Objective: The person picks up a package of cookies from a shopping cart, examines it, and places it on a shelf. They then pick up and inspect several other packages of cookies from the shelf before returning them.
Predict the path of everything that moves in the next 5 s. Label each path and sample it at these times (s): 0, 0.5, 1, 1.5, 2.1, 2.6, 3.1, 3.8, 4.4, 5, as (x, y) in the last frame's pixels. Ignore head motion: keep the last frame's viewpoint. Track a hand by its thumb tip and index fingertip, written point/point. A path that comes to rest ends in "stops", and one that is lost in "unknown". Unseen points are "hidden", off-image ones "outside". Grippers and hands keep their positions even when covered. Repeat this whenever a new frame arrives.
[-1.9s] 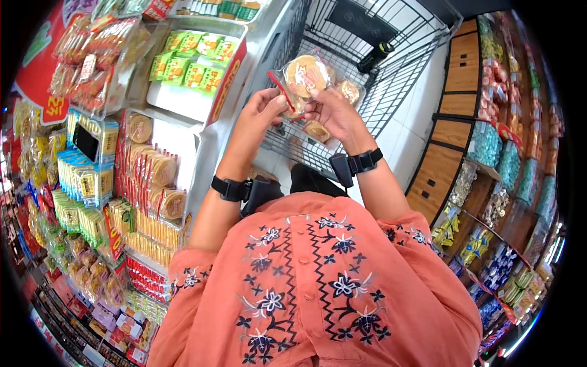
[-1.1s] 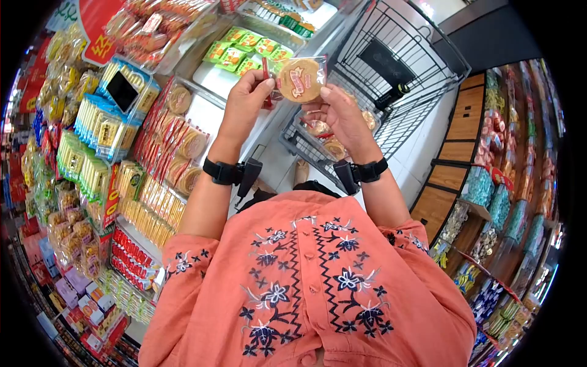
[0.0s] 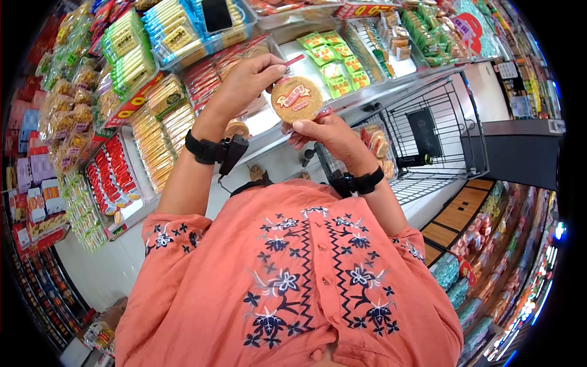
round cookie pack with red edges: (296, 99) (286, 100) (282, 98) (266, 89) (259, 102) (254, 101) (253, 106) stops
left hand: (285, 68)/(286, 72) (274, 68)/(276, 71) (269, 66)/(271, 70) (257, 70)/(257, 65) (252, 93)/(252, 90) (246, 98)/(246, 92) (224, 89)/(219, 84) (224, 133)/(216, 115) (226, 142)/(217, 117) (225, 145)/(214, 118)
right hand: (297, 122)/(287, 120) (285, 124)/(276, 121) (280, 119)/(272, 117) (280, 102)/(277, 105) (263, 105)/(263, 106) (259, 104)/(264, 101) (262, 109)/(264, 107) (241, 136)/(246, 124) (242, 133)/(244, 120) (246, 133)/(248, 122)

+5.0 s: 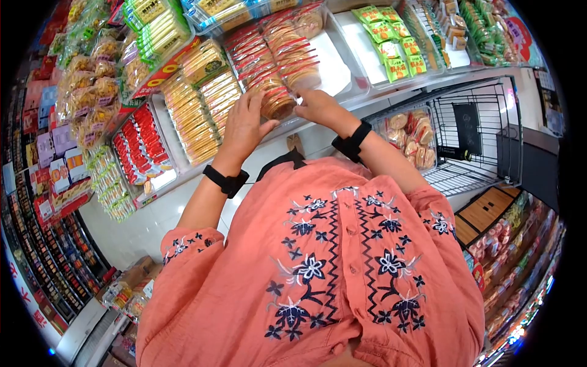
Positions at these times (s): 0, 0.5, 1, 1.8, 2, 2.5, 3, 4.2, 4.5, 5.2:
round cookie pack with red edges: hidden hidden hidden hidden hidden (407, 161) (395, 160) (418, 141) (412, 130) (398, 95)
left hand: (274, 121)/(264, 92) (270, 119)/(268, 100) (270, 117)/(266, 103) (273, 111)/(271, 103) (287, 102)/(284, 97) (398, 113)/(395, 109) (406, 137)/(401, 133) (420, 137)/(412, 132) (411, 125)/(405, 125) (384, 82)/(387, 93)
right hand: (297, 109)/(298, 97) (294, 111)/(295, 104) (301, 105)/(296, 102) (330, 88)/(322, 86) (375, 89)/(364, 84) (436, 155)/(432, 152) (402, 169)/(401, 168) (438, 145)/(434, 141) (439, 128)/(427, 122) (419, 101)/(412, 99)

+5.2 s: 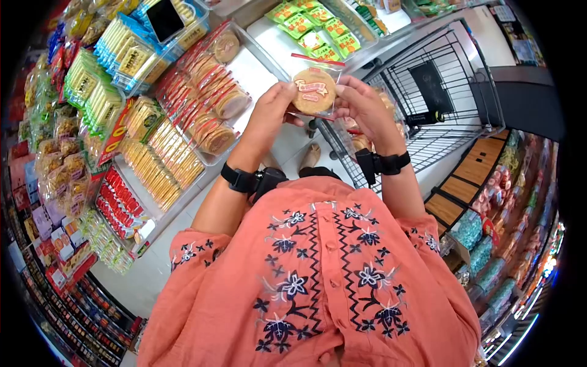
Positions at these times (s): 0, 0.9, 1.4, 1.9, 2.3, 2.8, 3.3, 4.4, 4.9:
round cookie pack with red edges: (313, 91) (249, 95) (246, 99) (244, 102) (244, 102) (237, 105) stops
left hand: (292, 84)/(303, 92) (222, 98)/(238, 101) (216, 104)/(233, 108) (216, 106)/(231, 110) (214, 106)/(226, 103) (210, 93)/(210, 86) (214, 104)/(208, 101) (220, 109)/(211, 102) (317, 107)/(312, 104)
right hand: (340, 87)/(333, 87) (260, 96)/(259, 96) (259, 101)/(257, 102) (256, 103)/(256, 104) (256, 106)/(251, 105) (247, 106)/(243, 104) (248, 104)/(245, 97) (249, 105)/(256, 94) (387, 96)/(383, 97)

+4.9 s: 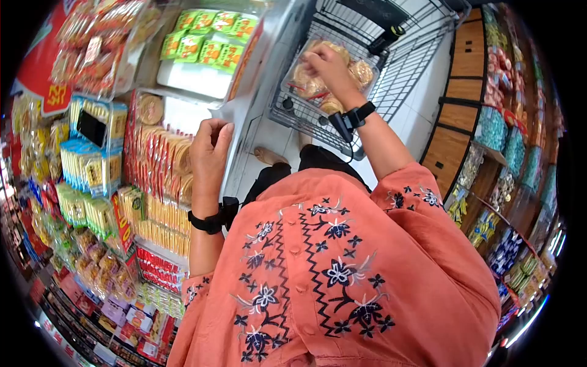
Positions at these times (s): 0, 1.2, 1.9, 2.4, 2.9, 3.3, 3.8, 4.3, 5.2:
round cookie pack with red edges: hidden (349, 79) (322, 82) (232, 117) (163, 162) (148, 182) (143, 204) (151, 196) (177, 175)
left hand: (230, 127)/(226, 127) (290, 107)/(285, 107) (316, 100)/(305, 73) (229, 117)/(237, 107) (170, 155)/(180, 138) (140, 178)/(150, 165) (126, 185)/(130, 170) (152, 178)/(146, 170) (178, 175)/(171, 176)
right hand: (307, 54)/(306, 57) (343, 93)/(340, 93) (332, 71)/(324, 69) (264, 63)/(259, 68) (180, 117)/(182, 115) (158, 137)/(161, 134) (143, 162)/(148, 156) (150, 165)/(155, 161) (198, 152)/(194, 142)

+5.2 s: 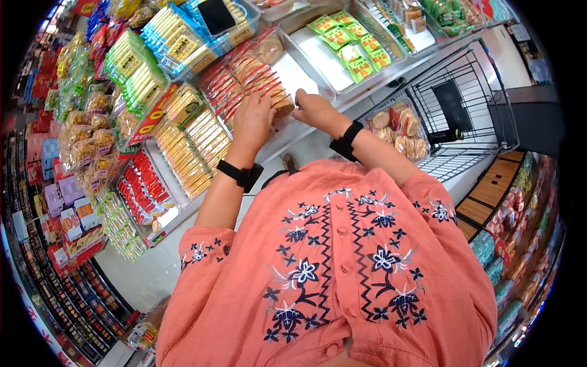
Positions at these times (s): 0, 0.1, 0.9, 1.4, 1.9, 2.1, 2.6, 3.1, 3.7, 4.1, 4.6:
round cookie pack with red edges: (283, 107) (282, 107) (281, 105) (273, 109) (273, 109) (273, 109) (273, 109) (273, 109) (273, 109) (273, 108) (277, 118)
left hand: (273, 110)/(268, 106) (274, 109)/(269, 105) (274, 110)/(268, 104) (238, 110)/(231, 104) (235, 115)/(229, 109) (234, 114)/(230, 111) (233, 113)/(228, 109) (242, 123)/(232, 113) (253, 141)/(246, 124) (249, 140)/(244, 129) (248, 140)/(243, 129)
right hand: (294, 110)/(295, 101) (293, 117)/(297, 112) (276, 130)/(283, 127) (272, 137)/(278, 137) (258, 152)/(270, 147) (259, 153)/(269, 147) (259, 153)/(266, 143) (262, 151)/(267, 143) (283, 109)/(282, 97) (290, 107)/(287, 99) (294, 111)/(288, 106)

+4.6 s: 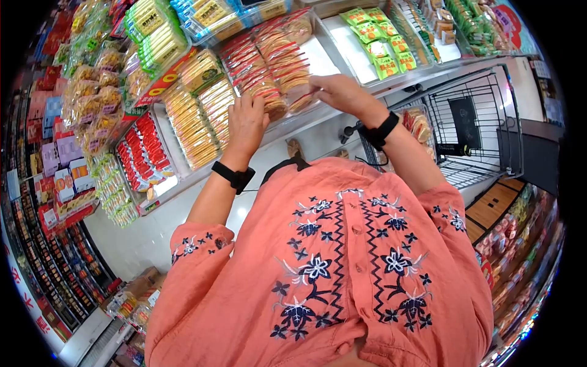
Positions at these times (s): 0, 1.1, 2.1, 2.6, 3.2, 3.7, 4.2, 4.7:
round cookie pack with red edges: (299, 98) (273, 111) (283, 111) (273, 111) stops
round cookie pack with red edges: hidden hidden hidden hidden (434, 156) (432, 156) (434, 154) (439, 138)
left hand: (265, 116)/(262, 104) (264, 124)/(258, 102) (288, 100)/(286, 87) (370, 106)/(363, 107) (399, 130)/(395, 125) (398, 136)/(393, 131) (393, 138)/(389, 133) (428, 146)/(436, 123)
right hand: (318, 94)/(313, 88) (287, 111)/(287, 101) (319, 93)/(314, 86) (413, 116)/(409, 115) (428, 156)/(430, 148) (425, 152)/(424, 149) (429, 154)/(428, 151) (451, 145)/(447, 142)

